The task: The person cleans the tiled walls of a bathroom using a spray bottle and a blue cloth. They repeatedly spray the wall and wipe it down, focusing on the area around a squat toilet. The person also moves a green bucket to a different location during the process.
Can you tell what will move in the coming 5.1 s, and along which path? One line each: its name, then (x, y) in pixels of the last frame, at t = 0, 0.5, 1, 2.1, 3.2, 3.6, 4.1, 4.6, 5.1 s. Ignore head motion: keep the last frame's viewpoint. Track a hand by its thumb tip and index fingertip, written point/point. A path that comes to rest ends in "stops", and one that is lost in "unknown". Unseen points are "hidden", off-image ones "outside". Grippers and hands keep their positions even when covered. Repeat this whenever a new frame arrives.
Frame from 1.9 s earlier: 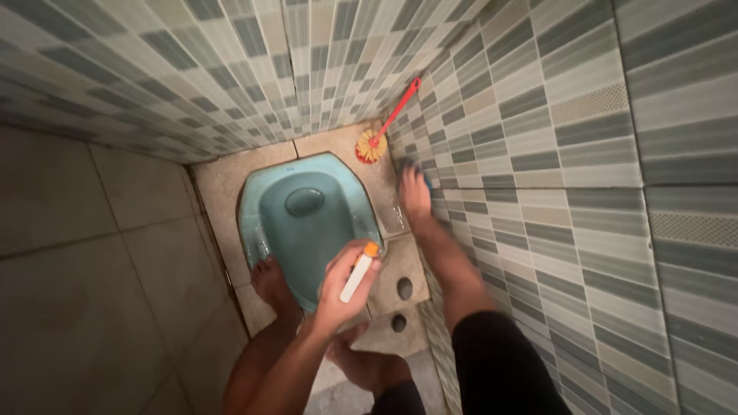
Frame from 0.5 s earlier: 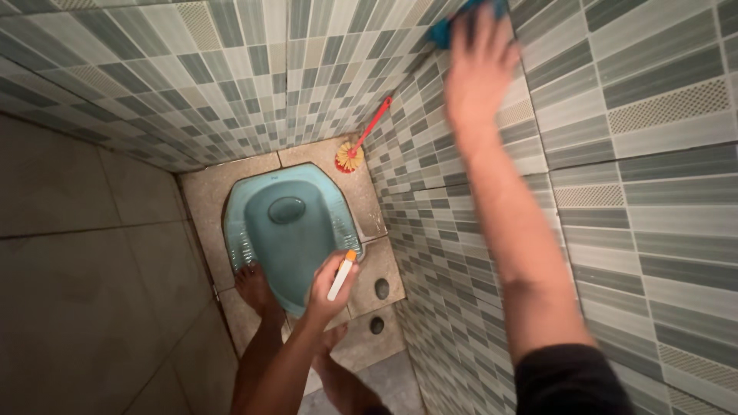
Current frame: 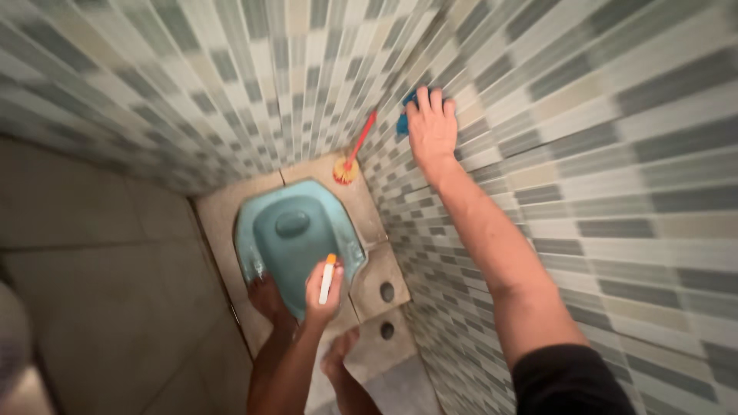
clear spray bottle with white and orange nozzle: (326, 288) (333, 323) (316, 355) (337, 368) (359, 330) (344, 300) (344, 252) (339, 233) (325, 239)
blue cloth: (415, 113) outside (423, 119) outside (466, 117) (490, 7) (422, 80) outside (409, 91)
left hand: (339, 265)/(339, 260) (339, 297)/(341, 291) (327, 332)/(329, 325) (348, 345)/(351, 338) (380, 309)/(380, 304) (360, 280)/(361, 276) (354, 236)/(353, 233) (350, 216)/(348, 213) (336, 222)/(335, 218)
right hand: (410, 114)/(414, 105) outside (420, 121)/(422, 103) (630, 7)/outside (475, 125)/(484, 96) (503, 27)/outside (425, 80)/(432, 61) outside (412, 113)/(414, 87)

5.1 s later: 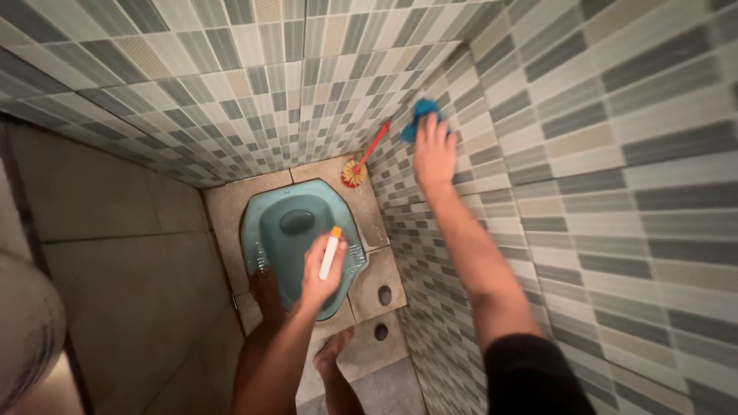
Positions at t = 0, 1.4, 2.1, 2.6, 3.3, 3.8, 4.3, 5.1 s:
clear spray bottle with white and orange nozzle: (330, 261) (331, 267) (330, 243) (331, 236) (323, 254) (317, 296) (335, 333) (326, 357)
blue cloth: (422, 121) (409, 178) (378, 163) (380, 209) (389, 199) (421, 120) outside outside
left hand: (342, 245)/(342, 240) (347, 251)/(345, 245) (355, 238)/(353, 225) (354, 230)/(352, 220) (343, 240)/(341, 229) (333, 276)/(332, 270) (353, 308)/(355, 301) (343, 330)/(345, 325)
right hand: (422, 142)/(427, 117) (407, 191)/(407, 174) (374, 171)/(374, 159) (378, 214)/(379, 204) (383, 210)/(386, 205) (421, 129)/(426, 111) outside outside

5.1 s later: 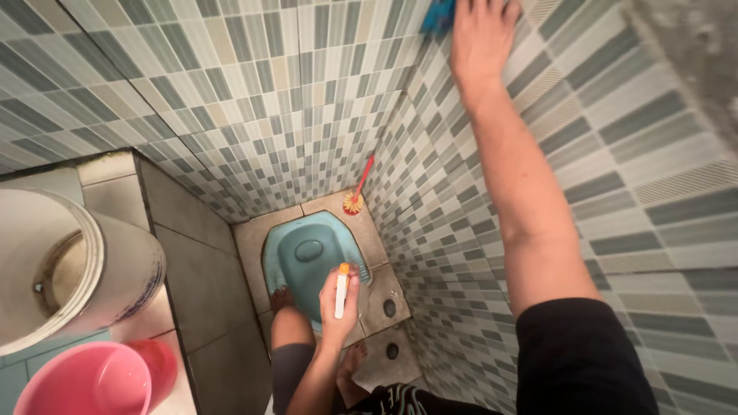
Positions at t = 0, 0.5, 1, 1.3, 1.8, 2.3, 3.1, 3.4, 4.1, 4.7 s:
clear spray bottle with white and orange nozzle: (345, 296) (338, 299) (328, 245) (308, 246) (308, 246) (310, 266) (319, 289) (354, 305) (366, 328) (363, 318)
blue cloth: (445, 15) (422, 135) (442, 73) (393, 157) (412, 59) (430, 53) (421, 327) (420, 334) (387, 330) (383, 335)
left hand: (354, 277)/(355, 274) (346, 274)/(346, 272) (324, 203)/(328, 204) (298, 199)/(302, 198) (300, 202)/(302, 201) (308, 225)/(310, 227) (306, 249)/(309, 246) (331, 258)/(332, 250) (359, 280)/(334, 253) (357, 268)/(342, 250)
right hand: (467, 18)/outside (423, 145)/(424, 128) (455, 89)/(459, 72) (396, 163)/(397, 152) (423, 82)/(425, 53) (445, 62)/(450, 38) (416, 326)/(413, 314) (437, 316)/(408, 313) (390, 290)/(367, 293) (391, 295)/(365, 300)

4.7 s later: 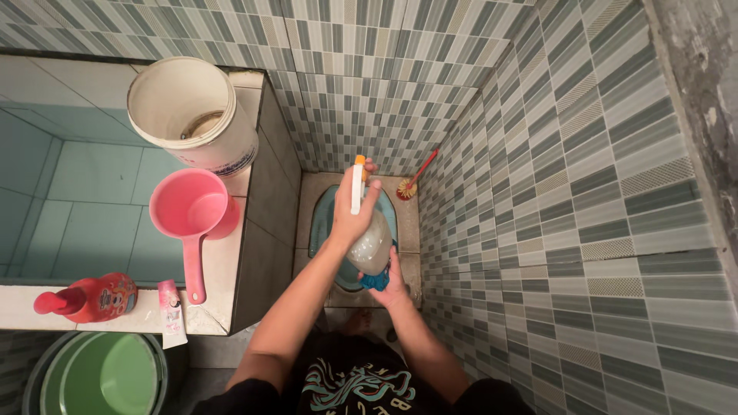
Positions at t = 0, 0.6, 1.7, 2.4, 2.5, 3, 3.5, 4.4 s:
clear spray bottle with white and orange nozzle: (367, 226) (353, 226) (391, 228) (400, 165) (402, 158) (408, 153) (403, 168) (377, 226)
blue cloth: (376, 278) (368, 280) (404, 269) (412, 225) (406, 222) (404, 219) (401, 232) (459, 195)
left hand: (377, 184)/(371, 166) (358, 193)/(363, 174) (391, 191)/(388, 177) (409, 123)/(409, 113) (410, 109)/(412, 102) (424, 100)/(419, 110) (416, 115)/(416, 115) (377, 175)/(383, 182)
right hand: (395, 247)/(372, 245) (392, 249)/(366, 248) (419, 234)/(395, 235) (431, 207)/(402, 203) (430, 198)/(398, 195) (425, 194)/(398, 189) (419, 205)/(396, 203) (461, 188)/(453, 180)

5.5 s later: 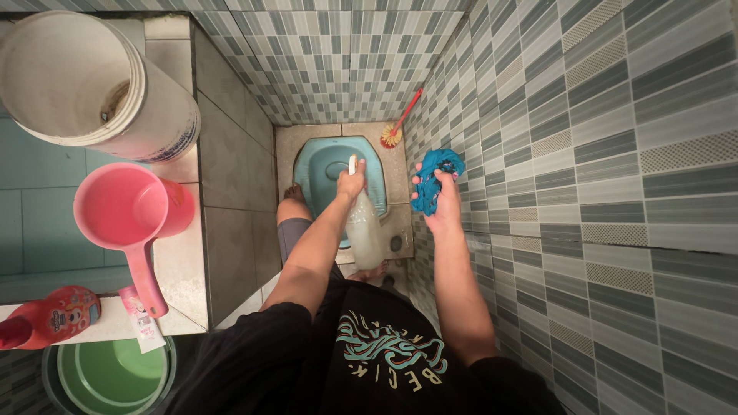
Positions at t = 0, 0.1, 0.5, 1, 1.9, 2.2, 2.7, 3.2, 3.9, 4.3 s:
clear spray bottle with white and orange nozzle: (361, 217) (360, 215) (362, 176) (313, 161) (326, 207) (329, 214) (336, 226) (338, 218) (327, 161) (307, 147)
blue cloth: (436, 179) (435, 179) (433, 178) (419, 178) (416, 169) (419, 168) (416, 173) (416, 183) (426, 116) outside
left hand: (363, 161)/(363, 176) (363, 157)/(363, 171) (361, 117)/(364, 117) (288, 97)/(302, 111) (306, 150)/(316, 162) (313, 160)/(317, 174) (323, 171)/(327, 187) (331, 165)/(333, 174) (335, 133)/(330, 125) (307, 123)/(301, 112)
right hand: (437, 172)/(429, 163) (437, 171)/(430, 163) (434, 168)/(426, 160) (420, 170)/(408, 164) (414, 160)/(404, 153) (418, 161)/(408, 156) (416, 166)/(405, 161) (414, 175)/(403, 172) (433, 96)/(422, 103) outside

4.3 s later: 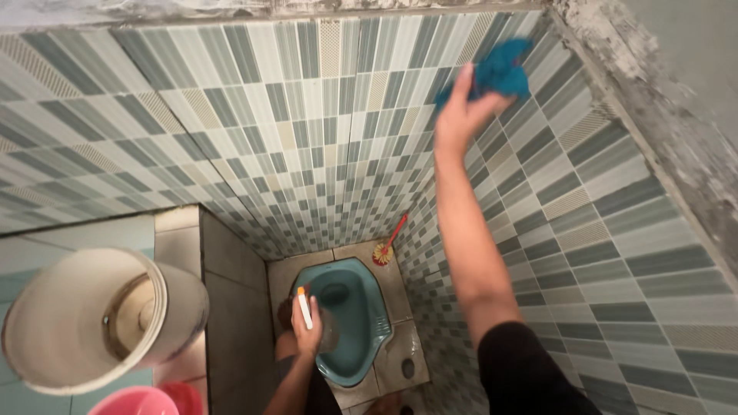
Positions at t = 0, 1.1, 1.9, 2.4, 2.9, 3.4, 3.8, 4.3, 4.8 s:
clear spray bottle with white and orange nozzle: (315, 323) (328, 276) (352, 281) (363, 290) (358, 296) (357, 295) (354, 283) (346, 283) (344, 280)
blue cloth: (494, 73) (419, 45) (429, 82) (383, 167) (388, 66) (360, 148) (436, 65) (380, 173) (384, 63)
left hand: (313, 298)/(306, 287) (334, 256)/(328, 245) (344, 259)/(344, 249) (361, 267)/(361, 259) (354, 270)/(353, 260) (355, 272)/(354, 263) (352, 260)/(351, 251) (346, 261)/(346, 252) (344, 259)/(344, 249)
right hand: (467, 71)/(506, 61) (412, 66)/(425, 43) (419, 99)/(430, 75) (397, 179)/(383, 160) (383, 73)/(389, 44) (366, 160)/(346, 148) (451, 96)/(451, 60) (384, 184)/(372, 168) (379, 63)/(396, 39)

